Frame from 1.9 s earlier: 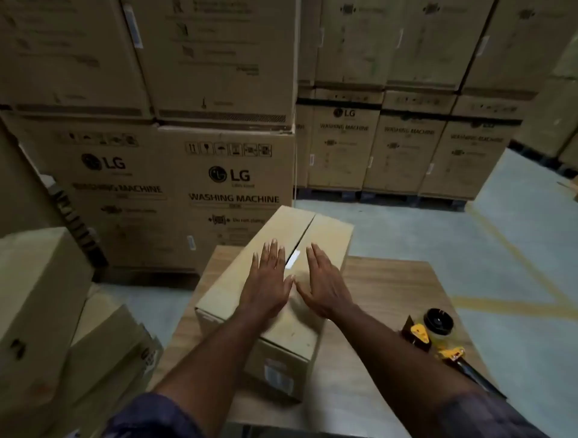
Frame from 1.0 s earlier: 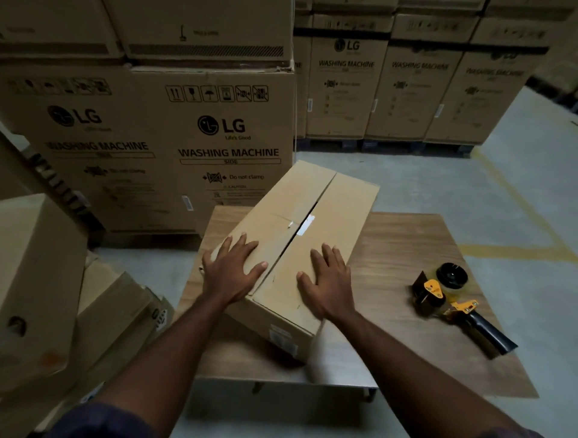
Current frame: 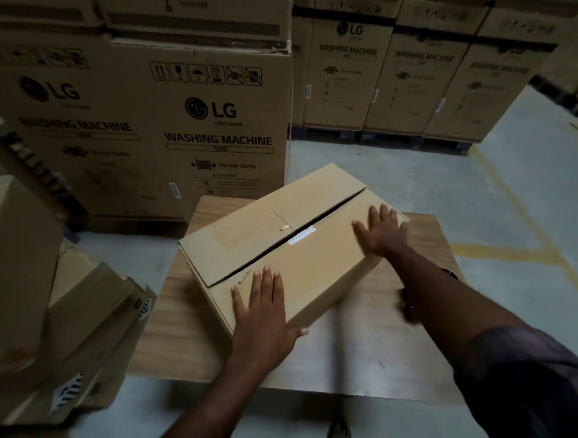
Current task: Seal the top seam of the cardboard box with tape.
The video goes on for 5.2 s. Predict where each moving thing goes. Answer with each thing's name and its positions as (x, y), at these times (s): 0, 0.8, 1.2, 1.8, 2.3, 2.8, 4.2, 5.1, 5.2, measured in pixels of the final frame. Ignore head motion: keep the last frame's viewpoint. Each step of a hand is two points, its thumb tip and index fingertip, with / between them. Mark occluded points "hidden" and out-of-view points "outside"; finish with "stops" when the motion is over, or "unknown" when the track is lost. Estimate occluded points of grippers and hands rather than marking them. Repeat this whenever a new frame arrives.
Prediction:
small cardboard box: (291, 248) (316, 236) (317, 238) (323, 238) stops
black and yellow tape dispenser: (424, 298) (424, 298) (424, 298) (442, 303) (443, 302) (498, 249) (279, 185) (271, 195) (271, 195)
left hand: (308, 321)/(274, 270) (260, 286)/(271, 229) (315, 282)/(300, 234) (463, 332)/(445, 317) (444, 289)/(427, 299) (464, 247)/(481, 264) (238, 204)/(247, 204) (232, 231)/(232, 238) (226, 226)/(226, 225)
right hand: (355, 221)/(374, 207) (390, 253)/(424, 248) (410, 267)/(430, 261) (445, 322)/(465, 323) (450, 337)/(445, 344) (492, 282)/(495, 287) (298, 202)/(306, 202) (288, 210)/(300, 207) (289, 210)/(303, 208)

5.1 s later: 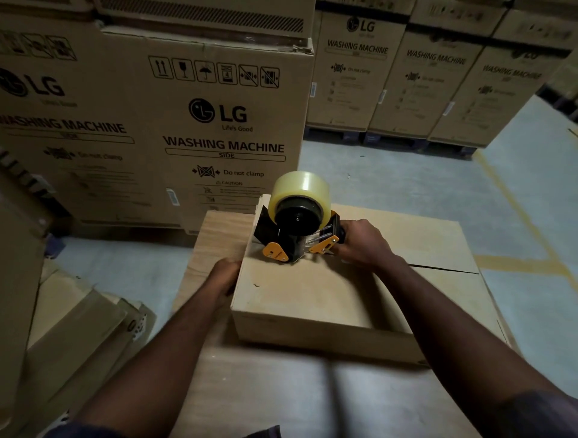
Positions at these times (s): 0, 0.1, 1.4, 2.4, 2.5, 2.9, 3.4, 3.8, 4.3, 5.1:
black and yellow tape dispenser: (298, 224) (298, 223) (351, 236) (416, 242) (417, 241) (440, 250) (472, 261) (490, 259) (528, 269) (530, 282)
left hand: (251, 265)/(250, 272) (243, 258)/(242, 255) (300, 261)/(307, 235) (358, 270)/(345, 244) (363, 275)/(354, 246) (365, 274)/(354, 247) (410, 280)/(391, 251) (432, 287)/(421, 258) (490, 304)/(452, 269) (504, 313)/(478, 263)
right hand: (321, 245)/(337, 243) (321, 245)/(340, 244) (376, 253)/(383, 248) (431, 262)/(444, 261) (431, 262)/(442, 260) (455, 266)/(469, 267) (481, 278)/(484, 282) (488, 278)/(514, 286) (520, 288)/(548, 297) (536, 306)/(540, 308)

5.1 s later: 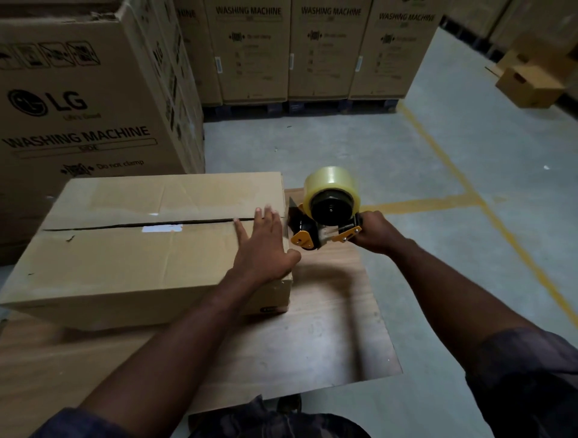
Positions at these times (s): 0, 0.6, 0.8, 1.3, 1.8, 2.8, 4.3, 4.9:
black and yellow tape dispenser: (329, 215) (317, 209) (312, 225) (336, 234) (330, 246) stops
left hand: (295, 248)/(277, 207) (293, 246)/(289, 213) (297, 242)/(282, 209) (292, 247)/(282, 210) (292, 247)/(282, 209) (270, 240)/(268, 204) (70, 243)/(53, 212) (66, 197)/(68, 201)
right hand: (344, 236)/(349, 237) (341, 228)/(346, 229) (341, 237)/(345, 235) (327, 260)/(334, 264) (309, 259)/(319, 274) (252, 210)/(260, 198) (102, 246)/(128, 220) (50, 264)/(73, 232)

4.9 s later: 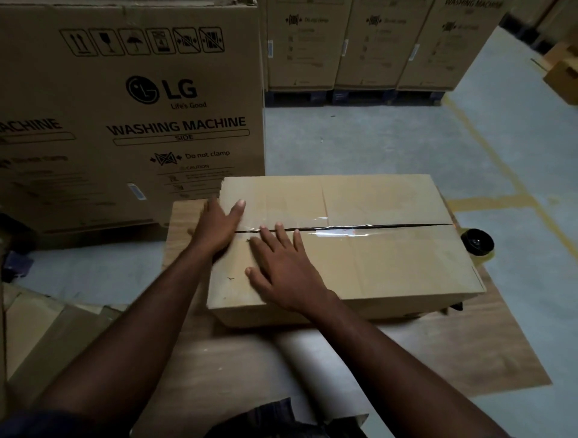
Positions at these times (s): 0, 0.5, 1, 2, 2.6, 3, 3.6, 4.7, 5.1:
small cardboard box: (340, 246) (306, 237) (281, 233) (397, 258) (383, 248) (381, 251) stops
black and yellow tape dispenser: (471, 253) (471, 253) (471, 253) (471, 253) (471, 253) (471, 253) (471, 253) (503, 243) (545, 217)
left hand: (241, 197)/(222, 198) (218, 195)/(207, 192) (195, 260)/(177, 261) (384, 350)/(343, 332) (399, 360)/(397, 322) (415, 353)/(400, 317) (535, 308)/(523, 281) (493, 271)/(501, 269) (515, 236)/(527, 236)
right hand: (248, 267)/(255, 234) (192, 293)/(231, 235) (263, 329)/(254, 267) (422, 355)/(420, 295) (410, 356)/(412, 298) (463, 346)/(443, 319) (489, 294)/(485, 292) (508, 253)/(482, 271) (545, 261)/(527, 254)

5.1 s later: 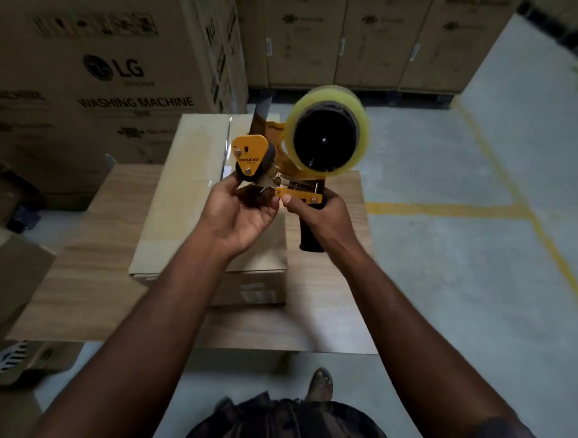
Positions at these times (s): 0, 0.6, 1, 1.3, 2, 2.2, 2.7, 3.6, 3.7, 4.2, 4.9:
black and yellow tape dispenser: (303, 163) (170, 212) (157, 237) (170, 236) (190, 237) (190, 240) (183, 248) (235, 249) (233, 251) (291, 250) (303, 251)
left hand: (248, 168)/(271, 173) (109, 246)/(113, 254) (113, 273)/(111, 273) (112, 263)/(122, 272) (140, 272)/(154, 285) (139, 274)/(149, 278) (142, 272)/(140, 252) (188, 301)/(199, 263) (194, 306)/(199, 264) (200, 298)/(197, 260) (241, 302)/(240, 265)
right hand: (284, 196)/(290, 196) (147, 263)/(167, 243) (145, 280)/(167, 261) (171, 278)/(186, 264) (191, 275)/(201, 256) (191, 276)/(206, 256) (183, 283)/(198, 263) (249, 285)/(259, 263) (250, 286)/(260, 264) (302, 286)/(302, 266) (316, 283)/(316, 266)

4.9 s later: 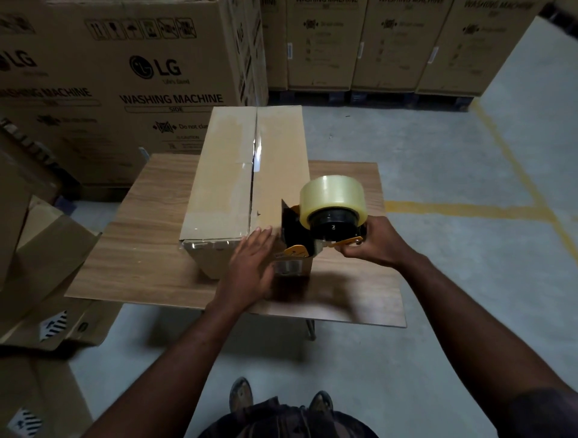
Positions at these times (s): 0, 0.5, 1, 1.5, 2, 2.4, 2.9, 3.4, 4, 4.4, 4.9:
black and yellow tape dispenser: (327, 222) (351, 220) (357, 220) (362, 228) (348, 228) (349, 230) (340, 287) (365, 254) (356, 234) (353, 235) (352, 236)
left hand: (272, 263)/(272, 230) (283, 257)/(280, 231) (299, 260)/(306, 227) (303, 256)/(306, 228) (308, 256)/(306, 228) (311, 256)/(308, 229) (310, 256)/(307, 226) (312, 253)/(307, 227) (325, 248)/(304, 231) (306, 245)/(305, 226) (287, 238)/(292, 230)
right hand: (339, 247)/(339, 233) (359, 251)/(363, 241) (363, 252)/(368, 241) (375, 259)/(380, 249) (361, 261)/(368, 252) (360, 265)/(368, 261) (363, 308)/(373, 293) (352, 270)/(362, 287) (343, 229)/(328, 245) (325, 240)/(334, 255) (305, 237)/(303, 217)

